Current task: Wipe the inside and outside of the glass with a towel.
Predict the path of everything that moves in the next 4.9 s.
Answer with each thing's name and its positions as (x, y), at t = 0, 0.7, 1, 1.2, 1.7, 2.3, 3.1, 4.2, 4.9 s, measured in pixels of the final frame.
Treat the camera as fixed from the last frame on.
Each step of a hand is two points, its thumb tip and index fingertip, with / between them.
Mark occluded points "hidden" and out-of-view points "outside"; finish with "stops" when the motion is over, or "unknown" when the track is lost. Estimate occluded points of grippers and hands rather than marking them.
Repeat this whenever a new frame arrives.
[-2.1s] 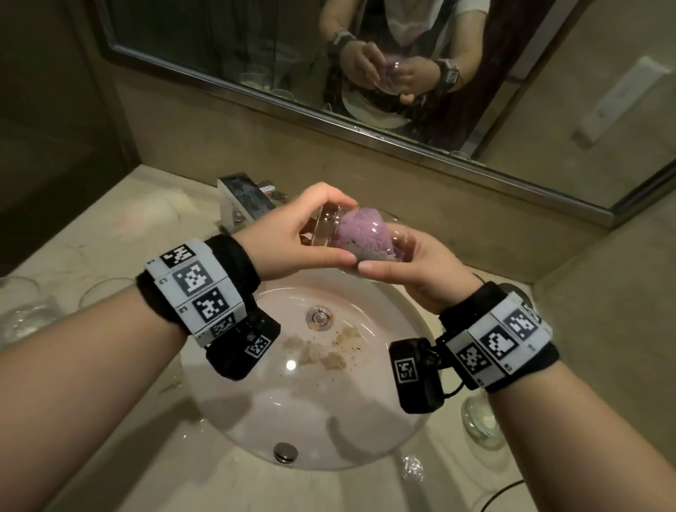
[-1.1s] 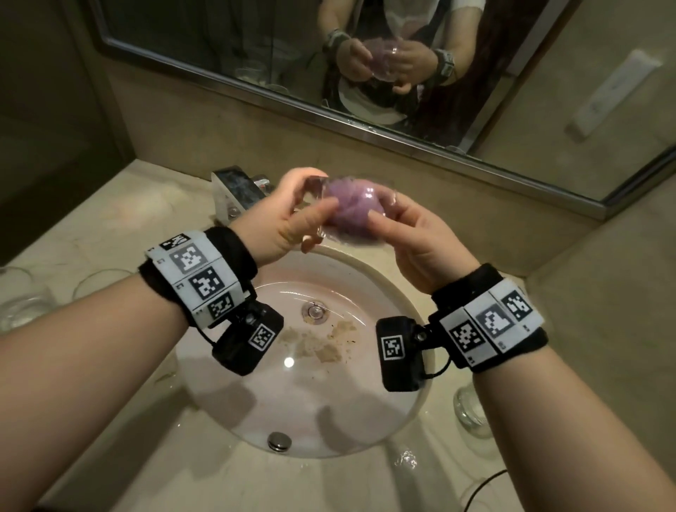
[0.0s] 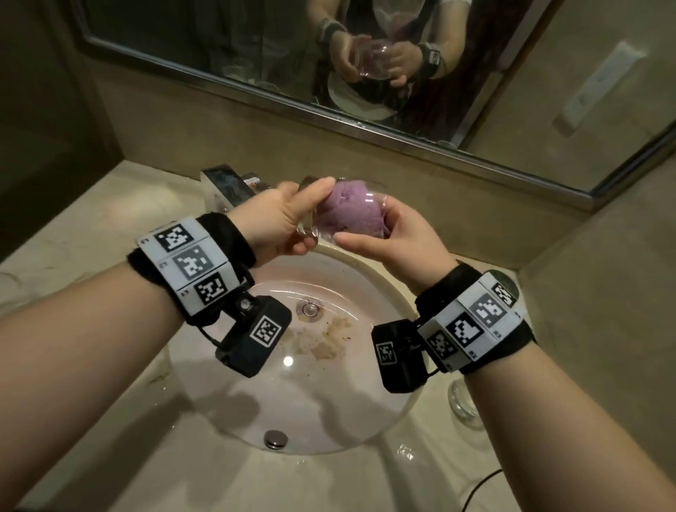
clear drinking glass: (344, 210) (343, 206) (355, 198) (360, 195) (362, 201) (357, 209) (341, 208) (331, 212) (287, 206)
purple and grey towel: (353, 210) (349, 208) (368, 199) (369, 195) (375, 203) (365, 212) (347, 209) (376, 169) (345, 204)
left hand: (338, 173)/(327, 201) (338, 167)/(337, 201) (351, 213)/(343, 158) (348, 179)/(336, 161) (361, 213)/(343, 158) (356, 182)/(337, 184) (332, 169)/(337, 213) (306, 185)/(303, 204) (250, 188)/(280, 216)
right hand: (328, 242)/(339, 200) (327, 241)/(341, 195) (349, 236)/(341, 201) (349, 230)/(355, 183) (366, 236)/(350, 204) (345, 239)/(345, 202) (330, 242)/(340, 198) (376, 165)/(383, 157) (343, 236)/(341, 218)

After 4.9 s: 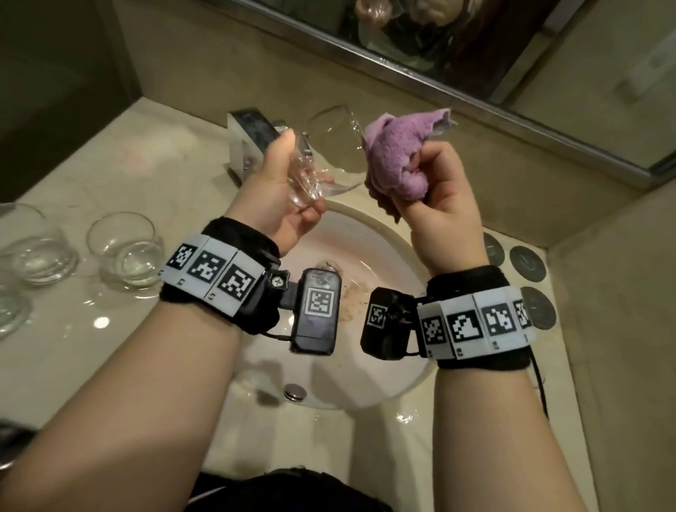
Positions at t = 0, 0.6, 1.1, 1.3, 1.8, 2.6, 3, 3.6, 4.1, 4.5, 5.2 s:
clear drinking glass: (327, 155) (329, 205) (325, 186) (343, 168) (326, 144) (303, 141) (308, 140) (320, 151) (356, 146) (383, 143) (368, 123)
purple and grey towel: (400, 154) (383, 200) (395, 198) (407, 190) (411, 181) (321, 58) (315, 66) (387, 119) (413, 150) (415, 159) (418, 133)
left hand: (291, 130)/(317, 166) (320, 168)/(315, 175) (353, 169)/(302, 133) (351, 193)/(313, 144) (343, 158)/(337, 127) (338, 164)/(327, 100) (363, 166)/(338, 99) (347, 119)/(347, 125) (344, 110)/(329, 83) (387, 111)/(352, 125) (346, 44)/(346, 111)
right hand: (390, 192)/(396, 168) (378, 189)/(378, 172) (369, 193)/(397, 169) (389, 176)/(395, 158) (397, 181)/(409, 145) (327, 93)/(311, 90) (315, 100)/(315, 103) (374, 123)/(365, 86) (415, 136)/(398, 113) (443, 124)/(402, 116) (447, 187)/(402, 121)

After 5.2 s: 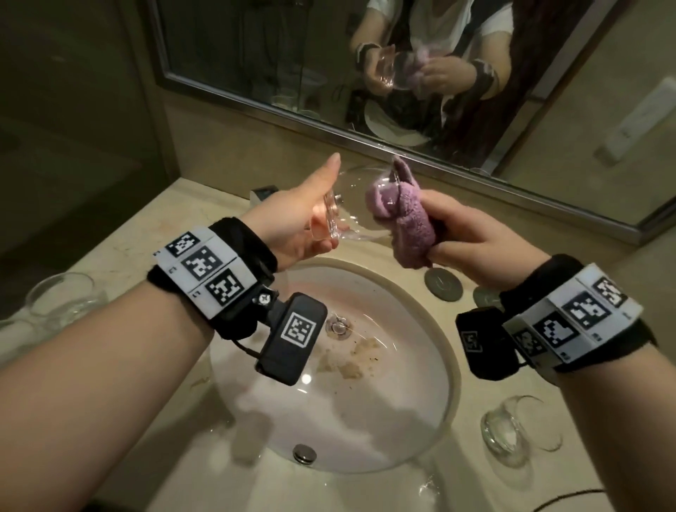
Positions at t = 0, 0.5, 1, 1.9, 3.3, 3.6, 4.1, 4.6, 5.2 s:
clear drinking glass: (364, 204) (376, 209) (362, 205) (425, 225) (618, 453) (587, 455) (577, 452) (557, 477) (557, 477)
purple and grey towel: (404, 214) (413, 218) (400, 159) (449, 257) outside outside outside (583, 455) (356, 334)
left hand: (343, 152)/(347, 193) (366, 175)/(348, 169) (360, 172)/(336, 161) (395, 181)/(409, 238) (534, 397)/(529, 398) (514, 391)/(515, 396) (504, 396)/(500, 395) (429, 369)/(438, 374) (140, 288)/(148, 281)
right hand: (432, 255)/(389, 206) (437, 229)/(402, 213) (409, 169)/(390, 137) (453, 258)/(461, 229) (630, 467)/(624, 469) (600, 466)/(596, 464) (594, 463)/(592, 447) outside/(626, 408) (398, 320)/(374, 322)

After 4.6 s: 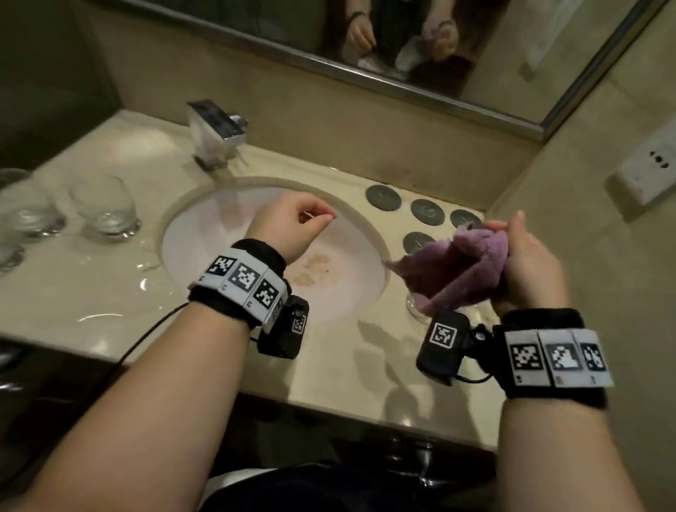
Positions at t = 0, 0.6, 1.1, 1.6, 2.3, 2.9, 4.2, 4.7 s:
purple and grey towel: (453, 268) (276, 199) (261, 204) (310, 211) (352, 231) (343, 194) (305, 168) (264, 120)
clear drinking glass: (106, 208) (106, 208) (110, 199) (122, 190) (223, 164) (236, 163) (247, 132) (247, 144)
left hand: (331, 212)/(338, 215) (73, 157)/(82, 155) (115, 211)/(114, 217) (126, 191)/(130, 191) (189, 154)/(210, 155) (210, 150)/(224, 156) (222, 111)/(230, 112) (226, 131)/(252, 129)
right hand: (519, 209)/(481, 223) (311, 184)/(287, 181) (285, 179)/(274, 180) (312, 190)/(310, 187) (358, 202)/(360, 210) (354, 169)/(348, 163) (314, 122)/(316, 94) (289, 72)/(283, 33)

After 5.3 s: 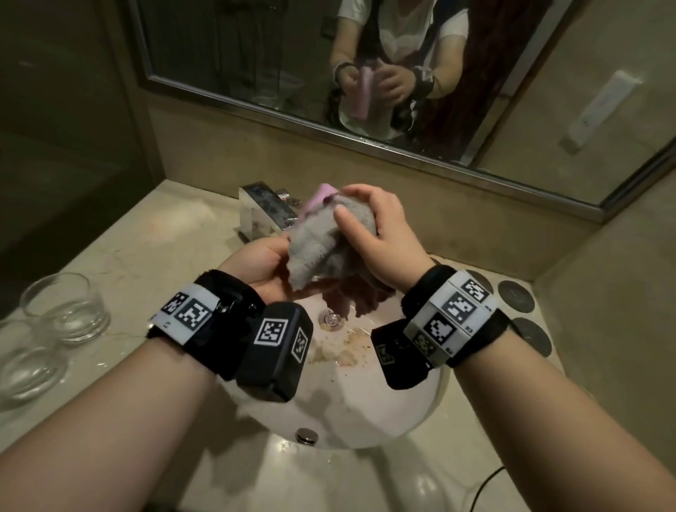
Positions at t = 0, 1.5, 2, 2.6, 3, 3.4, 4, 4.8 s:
purple and grey towel: (333, 243) (354, 197) (371, 211) (354, 198) (349, 192) (360, 208) (349, 196) (336, 185)
clear drinking glass: hidden hidden (345, 199) (332, 201) (341, 200) (349, 200) (331, 190) hidden
left hand: (320, 240)/(341, 224) (351, 179)/(366, 176) (365, 163)/(348, 173) (365, 188)/(343, 169) (344, 184)/(349, 186) (369, 202)/(344, 159) (363, 189)/(365, 187) (353, 190)/(341, 183)
right hand: (329, 210)/(336, 191) (386, 169)/(386, 162) (397, 164)/(368, 171) (370, 147)/(352, 162) (360, 171)/(375, 140) (390, 188)/(371, 149) (371, 127)/(362, 142) (350, 145)/(369, 119)

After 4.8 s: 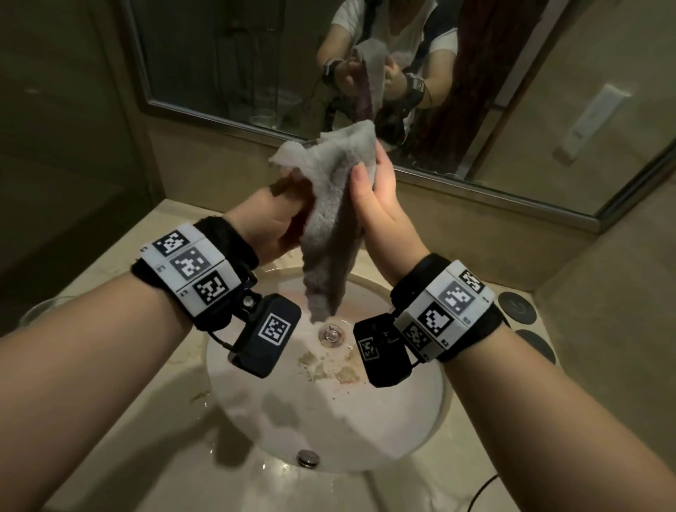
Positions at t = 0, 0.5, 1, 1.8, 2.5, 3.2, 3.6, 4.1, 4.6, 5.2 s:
purple and grey towel: (332, 206) (320, 200) (323, 202) (343, 185) (346, 184) (308, 238) (317, 225) (331, 223) (341, 204) (351, 197)
clear drinking glass: hidden hidden hidden (325, 208) (284, 259) (293, 247) (304, 231) (317, 225) (328, 208) (338, 199)
left hand: (349, 211)/(338, 203) (304, 196)/(311, 182) (352, 193)/(349, 187) (336, 203)/(333, 157) (288, 287)/(280, 241) (290, 265)/(292, 221) (292, 232)/(310, 232) (321, 254)/(314, 194) (276, 169)/(329, 216) (339, 224)/(310, 167)
right hand: (345, 169)/(363, 141) (317, 204)/(357, 138) (350, 157)/(359, 146) (375, 158)/(354, 156) (375, 144)/(355, 126) (316, 279)/(298, 225) (326, 294)/(322, 222) (329, 249)/(319, 231) (334, 226)/(335, 207) (339, 214)/(344, 192)

